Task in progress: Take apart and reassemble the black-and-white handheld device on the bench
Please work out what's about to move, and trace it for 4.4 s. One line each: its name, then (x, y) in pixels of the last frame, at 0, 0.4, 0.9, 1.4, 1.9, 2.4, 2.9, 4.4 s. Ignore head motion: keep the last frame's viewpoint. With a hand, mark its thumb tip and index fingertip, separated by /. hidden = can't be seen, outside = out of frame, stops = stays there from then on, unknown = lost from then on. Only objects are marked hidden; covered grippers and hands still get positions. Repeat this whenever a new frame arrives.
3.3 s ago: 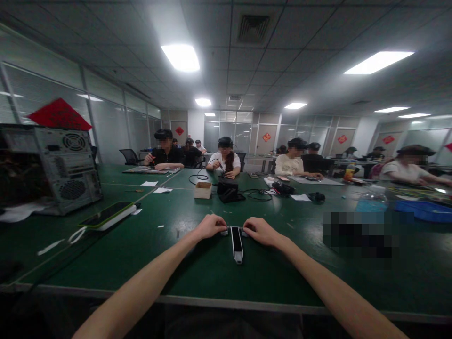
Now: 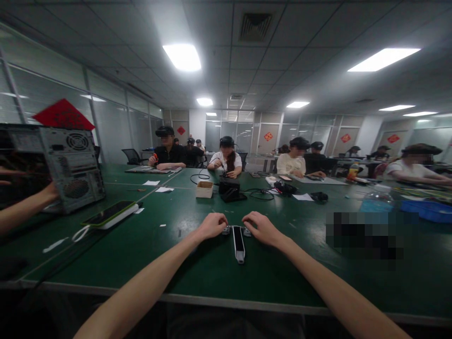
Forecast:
black-and-white handheld device: (239, 243) (238, 244) (276, 219) hidden hidden hidden hidden hidden
small gray metal bracket: (226, 232) (225, 231) (263, 213) (287, 210) (289, 213) stops
right hand: (245, 223)/(243, 224) (233, 245)/(231, 240) (274, 219)/(270, 216) (294, 214)/(293, 208) (296, 214)/(289, 208) (295, 214)/(289, 209) (293, 215)/(289, 210) (291, 217)/(289, 209)

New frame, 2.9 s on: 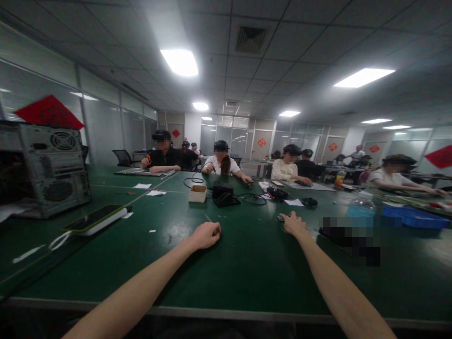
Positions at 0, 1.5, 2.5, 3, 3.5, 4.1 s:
right hand: (285, 221)/(281, 216) (283, 222)/(281, 215) (288, 219)/(299, 218) stops

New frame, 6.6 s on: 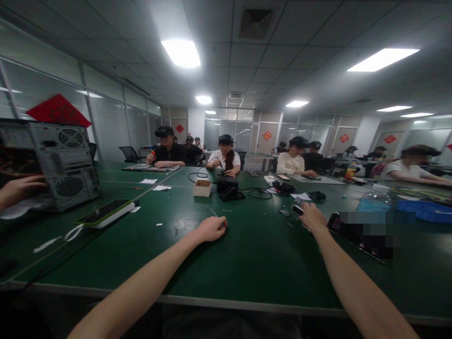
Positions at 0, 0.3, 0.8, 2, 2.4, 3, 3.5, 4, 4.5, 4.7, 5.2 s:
black-and-white handheld device: (301, 213) (300, 213) (301, 212) (309, 222) (309, 222) (260, 220) (240, 239) (239, 241) (233, 242) stops
right hand: (302, 215)/(302, 209) (302, 215)/(301, 209) (300, 214)/(301, 208) (301, 206)/(302, 219) (298, 204)/(302, 218) (258, 222)/(260, 219) (233, 232)/(235, 231) (241, 224)/(239, 227) (238, 229)/(237, 230) stops

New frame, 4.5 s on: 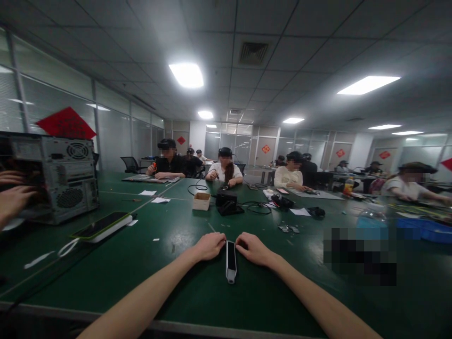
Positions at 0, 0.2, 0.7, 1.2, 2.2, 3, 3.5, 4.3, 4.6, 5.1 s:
small gray metal bracket: (294, 229) (294, 229) (294, 229) (294, 229) hidden (260, 247) (263, 249) hidden hidden hidden
small gray metal bracket: (284, 228) (284, 228) (284, 228) (284, 228) hidden (255, 243) stops

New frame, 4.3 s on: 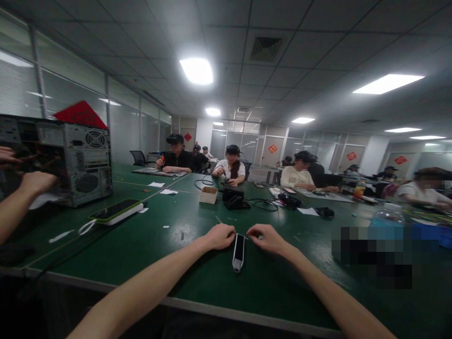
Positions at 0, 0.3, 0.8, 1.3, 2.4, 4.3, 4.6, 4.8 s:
right hand: (254, 237)/(248, 237) (253, 240)/(248, 240) (251, 242)/(248, 241) (251, 242)/(248, 241) (280, 222)/(285, 223) (323, 235)/(330, 245) (317, 232)/(321, 236) (306, 229)/(310, 232)

